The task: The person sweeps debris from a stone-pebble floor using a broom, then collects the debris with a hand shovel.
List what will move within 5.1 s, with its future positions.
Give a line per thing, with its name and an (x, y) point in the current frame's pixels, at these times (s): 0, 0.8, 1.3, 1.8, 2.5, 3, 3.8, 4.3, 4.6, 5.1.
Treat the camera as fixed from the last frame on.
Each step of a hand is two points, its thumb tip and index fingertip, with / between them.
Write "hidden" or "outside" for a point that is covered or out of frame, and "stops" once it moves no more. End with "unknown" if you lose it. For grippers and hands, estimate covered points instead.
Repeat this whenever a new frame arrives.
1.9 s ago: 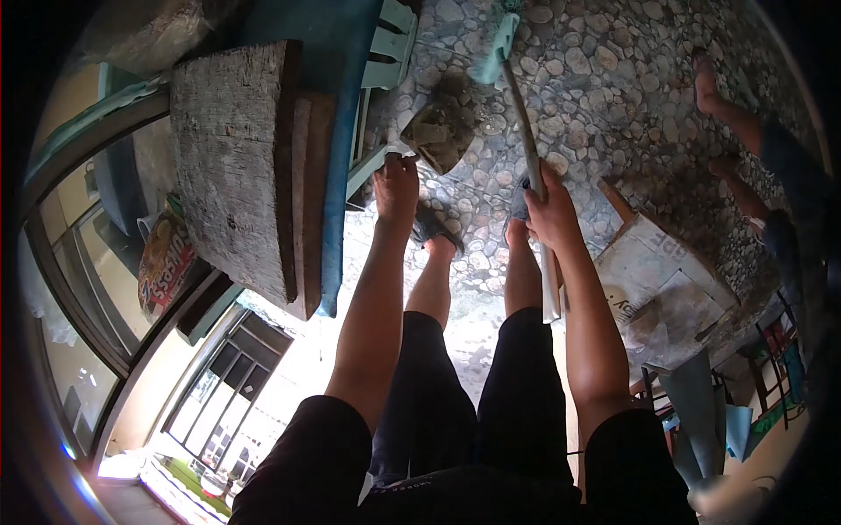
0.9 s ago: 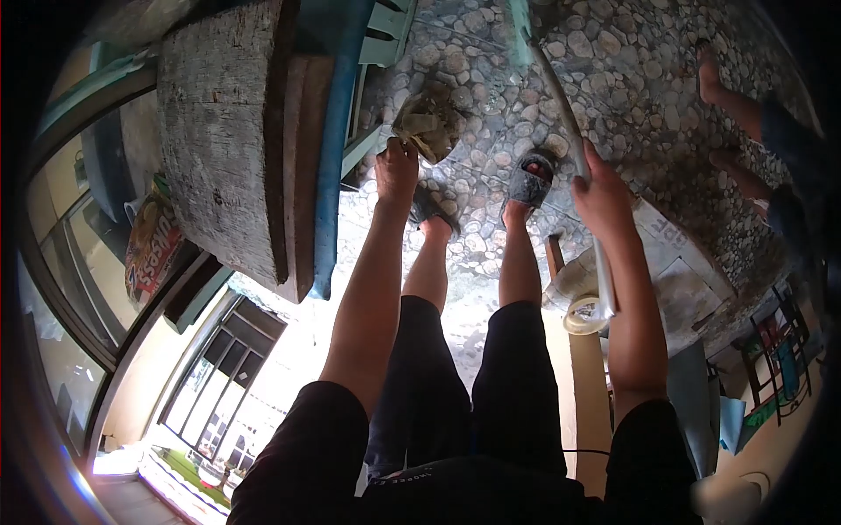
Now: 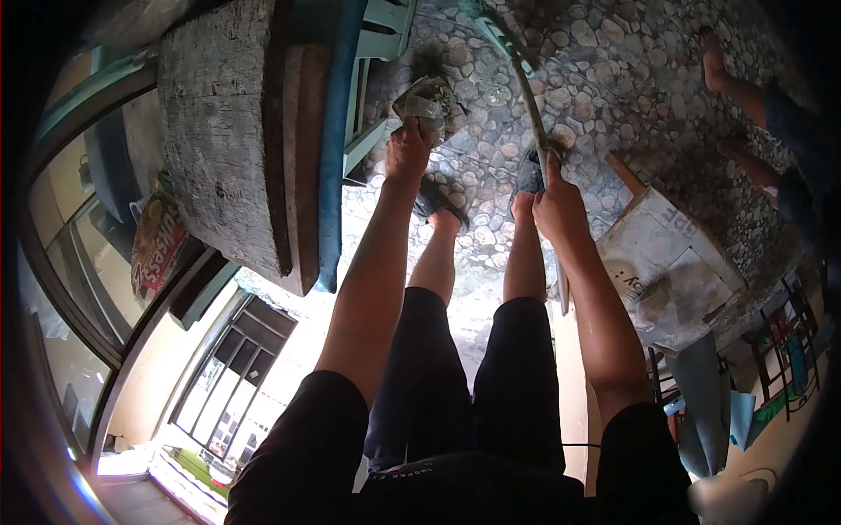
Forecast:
green broom with long handle: (540, 134) (535, 150) (511, 149) (492, 155) (511, 149) (489, 141) (509, 143) (579, 139) (623, 119) (596, 118)
long-handled dustpan scoop: (426, 112) (424, 113) (423, 110) (425, 112) (428, 112) (434, 127) (435, 166) (428, 170) (435, 151) (463, 120)
left hand: (423, 126)/(416, 128) (415, 127)/(408, 124) (418, 125)/(411, 121) (417, 126)/(410, 124) (409, 133)/(406, 131) (408, 170)/(404, 167) (399, 231)/(394, 226) (394, 234)/(389, 229) (411, 211)/(406, 206) (434, 173)/(431, 168)
right hand: (546, 194)/(556, 156) (530, 214)/(546, 180) (511, 214)/(524, 176) (497, 225)/(509, 188) (514, 215)/(528, 179) (497, 178)/(494, 146) (526, 169)/(517, 143) (600, 168)/(588, 147) (639, 153)/(632, 126) (601, 158)/(606, 122)

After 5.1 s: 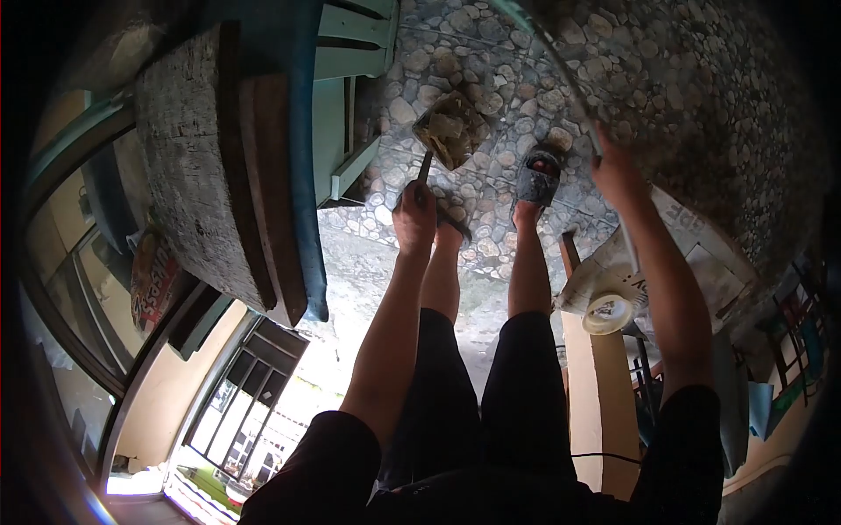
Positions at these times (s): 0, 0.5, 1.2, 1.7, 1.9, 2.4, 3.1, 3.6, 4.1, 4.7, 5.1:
green broom with long handle: (589, 118) (526, 155) (520, 176) (523, 151) (512, 169) (515, 173) (556, 146) (547, 178) (507, 186) (491, 164) (503, 197)
long-handled dustpan scoop: (449, 133) (451, 129) (454, 128) (451, 130) (449, 130) (447, 127) (447, 122) (446, 123) (425, 138) stops
left hand: (424, 190)/(421, 185) (435, 161)/(433, 159) (438, 160)/(437, 160) (433, 160)/(429, 160) (431, 157)/(428, 158) (434, 154)/(430, 152) (433, 155)/(431, 154) (415, 169)/(413, 166) (408, 179)/(406, 175) (394, 163)/(392, 160) (408, 155)/(404, 154)
right hand: (597, 160)/(599, 121) (538, 212)/(548, 173) (527, 239)/(537, 202) (531, 220)/(542, 181) (518, 231)/(525, 193) (522, 233)/(528, 198) (550, 194)/(563, 157) (557, 251)/(569, 204) (514, 238)/(523, 202) (495, 213)/(506, 176) (520, 269)/(527, 227)

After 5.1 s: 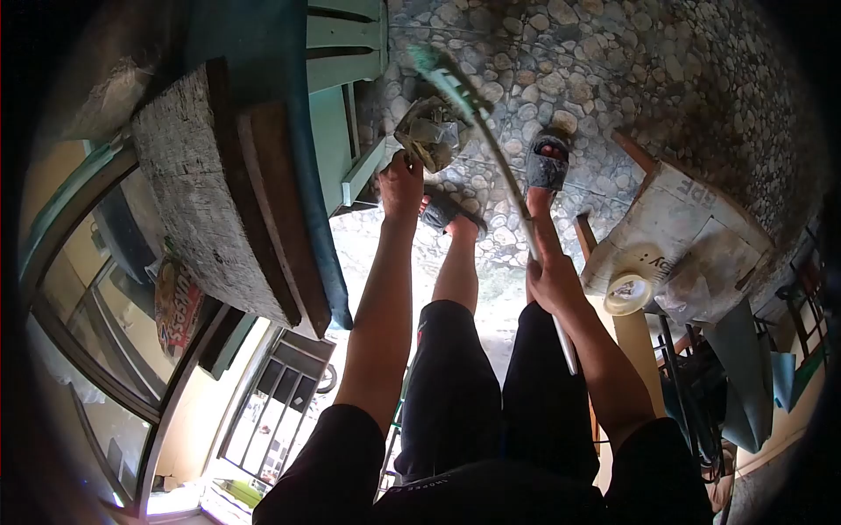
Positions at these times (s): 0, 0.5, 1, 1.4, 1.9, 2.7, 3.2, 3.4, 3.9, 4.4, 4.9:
green broom with long handle: (513, 190) (493, 187) (528, 161) (476, 179) (526, 180) (536, 161) (492, 187) (471, 207) (479, 258) (451, 237) (472, 253)
long-handled dustpan scoop: (430, 135) (438, 136) (436, 135) (429, 138) (432, 151) (424, 160) (416, 216) (413, 220) (416, 213) (395, 230) (391, 233)
left hand: (414, 157)/(410, 156) (415, 169)/(411, 166) (396, 173)/(383, 185) (403, 169)/(395, 179) (394, 200)/(388, 211) (394, 207)/(393, 217) (391, 257)/(391, 267) (386, 250)/(387, 257) (378, 241)/(374, 244) (365, 265)/(362, 272) (363, 262)/(362, 266)
right hand: (536, 260)/(540, 218) (497, 241)/(513, 202) (529, 212)/(543, 173) (480, 226)/(496, 188) (527, 235)/(539, 195) (543, 221)/(553, 181) (492, 227)/(505, 194) (479, 239)/(486, 209) (496, 299)/(500, 269) (464, 276)/(469, 253) (480, 299)/(486, 278)

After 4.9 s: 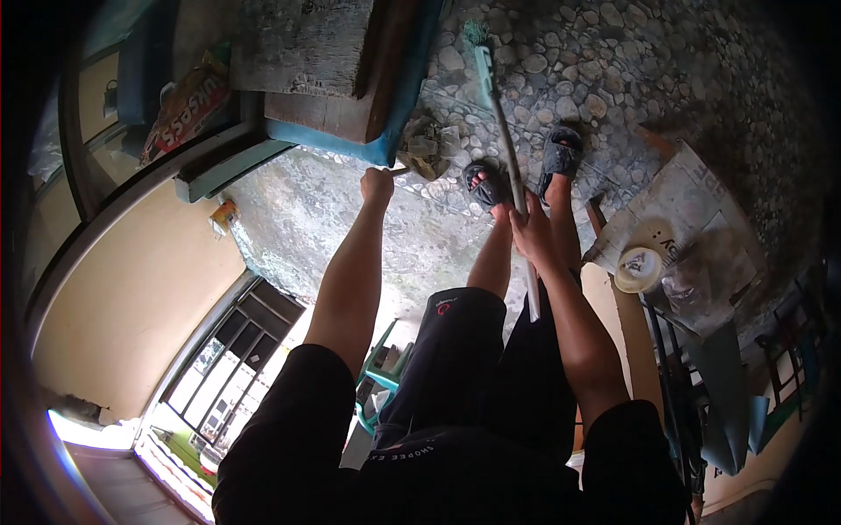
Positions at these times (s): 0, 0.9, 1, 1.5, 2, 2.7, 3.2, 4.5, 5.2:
green broom with long handle: (513, 164) (493, 178) (504, 173) (504, 157) (476, 201) (555, 147) (516, 175) (469, 200) (451, 236)
long-handled dustpan scoop: (422, 148) (425, 150) (426, 149) (427, 170) (424, 172) (433, 161) (429, 163) (404, 186) (408, 190)
left hand: (385, 170)/(381, 177) (382, 172)/(372, 180) (380, 176)/(372, 185) (384, 205)/(380, 215) (377, 193)/(372, 203) (393, 184)/(384, 193) (387, 186)/(379, 193) (359, 214)/(356, 223) (363, 221)/(365, 232)
right hand: (512, 213)/(520, 195) (496, 217)/(506, 195) (501, 212)/(514, 191) (504, 191)/(513, 169) (497, 201)/(489, 190) (551, 177)/(562, 151) (521, 213)/(533, 181) (479, 229)/(480, 208) (461, 271)/(464, 241)

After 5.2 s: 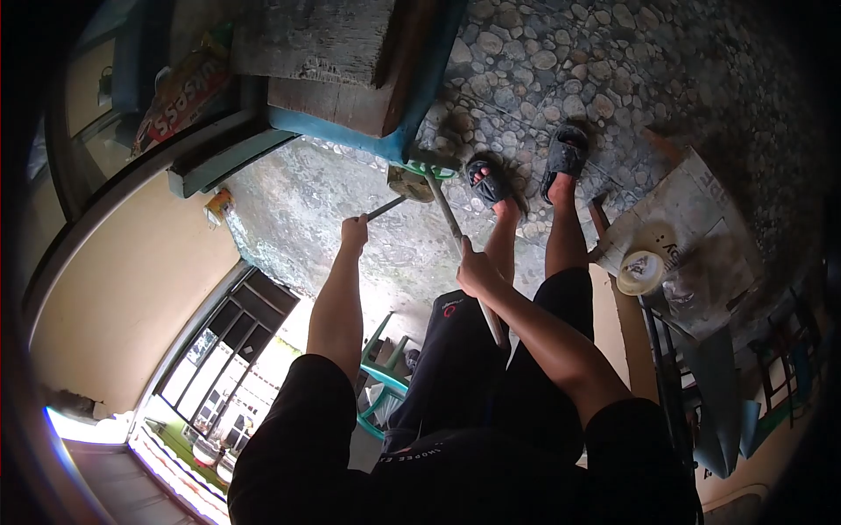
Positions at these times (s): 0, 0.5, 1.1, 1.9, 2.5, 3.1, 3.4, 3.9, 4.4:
green broom with long handle: (456, 234) (489, 251) (569, 221) (575, 204) (619, 186) (633, 119) (585, 91) (570, 158) (591, 94)
long-handled dustpan scoop: (411, 184) (452, 147) (461, 131) (509, 128) (508, 122) (489, 121) (485, 114) (482, 115) (468, 115)
left hand: (364, 215)/(366, 226) (392, 212)/(396, 220) (398, 197)/(403, 202) (444, 178)/(449, 186) (442, 186)/(447, 195) (430, 176)/(431, 186) (438, 148)/(430, 160) (440, 113)/(430, 112) (405, 143)/(407, 153)
right hand: (465, 270)/(468, 239) (506, 307)/(511, 265) (581, 287)/(593, 245) (587, 250)/(591, 216) (619, 234)/(639, 198) (626, 144)/(636, 128) (582, 105)/(595, 91) (580, 187)/(580, 165) (589, 105)/(590, 94)

